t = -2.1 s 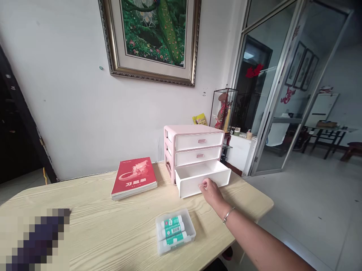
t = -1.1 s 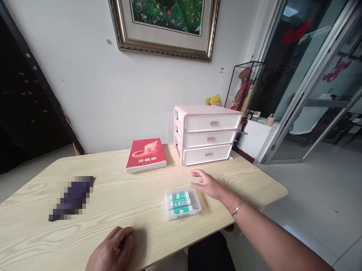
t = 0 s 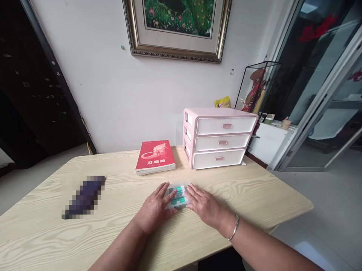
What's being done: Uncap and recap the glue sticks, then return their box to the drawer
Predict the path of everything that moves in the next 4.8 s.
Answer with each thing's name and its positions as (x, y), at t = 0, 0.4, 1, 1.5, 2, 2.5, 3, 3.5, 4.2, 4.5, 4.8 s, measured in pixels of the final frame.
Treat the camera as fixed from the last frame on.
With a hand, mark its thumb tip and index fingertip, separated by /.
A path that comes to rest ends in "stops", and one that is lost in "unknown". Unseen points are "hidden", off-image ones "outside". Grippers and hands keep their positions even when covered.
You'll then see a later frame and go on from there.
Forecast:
clear plastic hinged box: (179, 196) (179, 195) (177, 193) (176, 193) (176, 193) (179, 193) (179, 192) (180, 194) (178, 203) (178, 206) (178, 208)
green and white glue stick: (178, 189) (178, 188) hidden hidden hidden (175, 188) (174, 188) (175, 189) (176, 197) stops
green and white glue stick: (178, 195) (178, 195) hidden hidden hidden (177, 193) (178, 191) (179, 194) (179, 202) (180, 208) (180, 208)
green and white glue stick: (179, 202) (178, 202) hidden hidden hidden (180, 197) (181, 196) (182, 198) (183, 210) (185, 219) (185, 219)
left hand: (174, 209)/(176, 191) (175, 208)/(176, 191) (176, 204)/(175, 188) (176, 203)/(175, 188) (177, 204)/(176, 188) (174, 210)/(173, 184) (178, 210)/(173, 185) (176, 210)/(174, 186) (165, 187)/(168, 188) (167, 186)/(169, 187) (170, 190)/(170, 184)
right hand: (187, 204)/(183, 192) (190, 204)/(184, 192) (185, 198)/(181, 188) (185, 200)/(179, 190) (185, 201)/(177, 188) (186, 199)/(184, 201) (180, 201)/(180, 204) (180, 198)/(179, 205) (184, 189)/(181, 192) (189, 200)/(183, 196) (188, 205)/(182, 195)

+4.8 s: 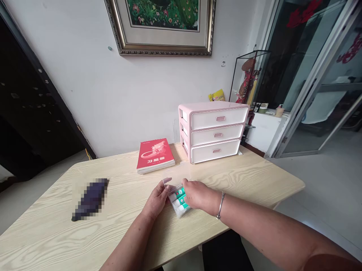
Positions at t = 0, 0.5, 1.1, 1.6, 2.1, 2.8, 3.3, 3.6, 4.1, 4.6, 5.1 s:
clear plastic hinged box: (180, 200) (184, 203) (186, 202) (185, 200) (185, 201) (185, 201) (185, 201) (185, 201) (185, 201) (187, 198) (205, 188)
green and white glue stick: (178, 193) (181, 193) (180, 190) (148, 172) (160, 171) (157, 173) stops
green and white glue stick: (180, 199) (180, 199) (181, 198) (150, 175) (162, 174) (159, 177) stops
green and white glue stick: (183, 207) (183, 207) (183, 207) (183, 207) (186, 209) (185, 208) (172, 196) (152, 214) (157, 184) stops
left hand: (172, 185)/(172, 180) (173, 187)/(171, 179) (182, 201)/(181, 181) (149, 183)/(147, 171) (161, 180)/(160, 168) (150, 180)/(147, 173) (158, 202)/(160, 198) (155, 207)/(161, 201) (157, 188)/(158, 185) (157, 186)/(159, 180) (162, 192)/(164, 188)
right hand: (190, 197)/(184, 189) (188, 191)/(184, 186) (185, 186)/(180, 187) (194, 183)/(189, 181) (188, 213)/(184, 208) (186, 219)/(182, 205) (174, 199)/(169, 189) (157, 224)/(151, 200) (202, 182)/(198, 175) (198, 181)/(199, 172) (210, 174)/(209, 177)

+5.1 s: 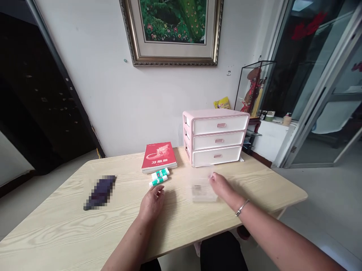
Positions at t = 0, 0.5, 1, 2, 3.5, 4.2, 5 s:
clear plastic hinged box: (204, 190) (220, 180) stops
green and white glue stick: (159, 173) (159, 173) (159, 173) (167, 176) (160, 175) (165, 185) (160, 174)
green and white glue stick: (161, 176) (161, 176) (161, 176) (163, 187) (172, 199) stops
green and white glue stick: (158, 181) (158, 181) (159, 180) (160, 192) (163, 205) stops
white glue stick cap: hidden hidden hidden hidden (164, 173) (171, 174) (177, 175)
left hand: (162, 190)/(165, 188) (154, 191)/(157, 189) (155, 181)/(153, 173) (153, 193)/(165, 185) (162, 180)/(164, 172) (171, 187)/(168, 192) (161, 176)/(162, 171)
right hand: (209, 177)/(207, 180) (227, 173)/(225, 171) (182, 176)/(177, 171) (172, 179)/(166, 174) (164, 173)/(164, 172) (168, 178)/(162, 180) (175, 174)/(177, 174)

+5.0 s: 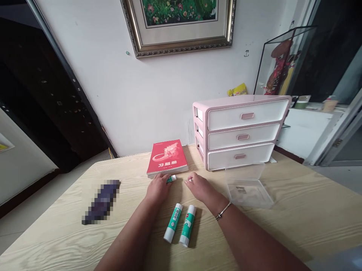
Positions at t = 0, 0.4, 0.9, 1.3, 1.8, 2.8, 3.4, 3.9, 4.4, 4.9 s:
green and white glue stick: (188, 225) (188, 225) (188, 225) (188, 225) (188, 225) (188, 225) (188, 225) (181, 225) (172, 195) (175, 197)
green and white glue stick: (173, 222) (173, 222) (174, 221) (169, 201) (172, 190) (167, 185) (170, 180) (165, 182) stops
white glue stick cap: (189, 181) (191, 186) (192, 187) hidden hidden (190, 189) stops
white glue stick cap: hidden hidden hidden (171, 188) (180, 182) (196, 171) (191, 181) (191, 184) hidden hidden
white glue stick cap: hidden hidden hidden hidden hidden hidden hidden (187, 207) (178, 189) (188, 186)
left hand: (170, 182)/(172, 175) (167, 181)/(171, 174) (178, 215)/(169, 217) (172, 198)/(169, 200) (173, 190)/(168, 187) (168, 188)/(170, 182) (170, 184)/(174, 178) (186, 205)/(176, 210) (179, 198)/(179, 197) (182, 197)/(181, 204)
right hand: (187, 180)/(188, 180) (191, 188)/(189, 182) (190, 192)/(190, 185) (185, 175)/(186, 180) (180, 176)/(178, 183) (195, 171)/(195, 170) (191, 180)/(191, 180) (190, 174)/(190, 177) (183, 175)/(184, 186) (182, 183)/(177, 186)

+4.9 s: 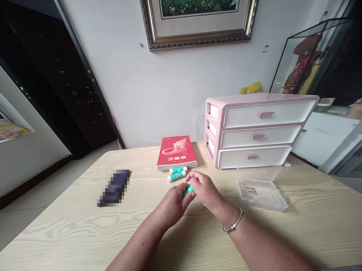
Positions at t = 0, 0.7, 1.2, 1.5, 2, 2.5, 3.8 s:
green and white glue stick: (188, 190) (180, 183) (178, 181) stops
white glue stick cap: (198, 182) (209, 180) (206, 184) stops
left hand: (194, 192)/(192, 198) (181, 186)/(184, 180) (180, 183)/(182, 175) (159, 174)/(161, 171) (168, 179)/(170, 178) (169, 182)/(172, 180) (153, 163)/(161, 199)
right hand: (192, 179)/(187, 181) (212, 182)/(208, 178) (206, 182)/(203, 176) (210, 170)/(206, 169) (212, 166)/(207, 166) (207, 170)/(202, 171) (206, 153)/(208, 185)

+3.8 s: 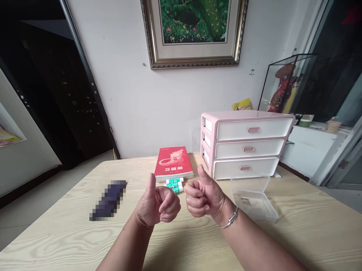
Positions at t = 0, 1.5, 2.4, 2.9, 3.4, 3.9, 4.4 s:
white glue stick cap: (202, 196) (202, 196) (202, 196) (202, 196) (202, 196) (202, 196) (198, 183)
left hand: (152, 172)/(160, 208) (142, 157)/(151, 191) (142, 156)/(151, 190) (146, 156)/(153, 189) (173, 184)/(171, 187) (178, 195)/(177, 188) (178, 189)/(178, 187)
right hand: (201, 163)/(203, 194) (201, 149)/(199, 179) (203, 149)/(199, 178) (199, 150)/(195, 178) (188, 172)/(193, 180) (198, 197)/(204, 194) (198, 182)/(198, 183)

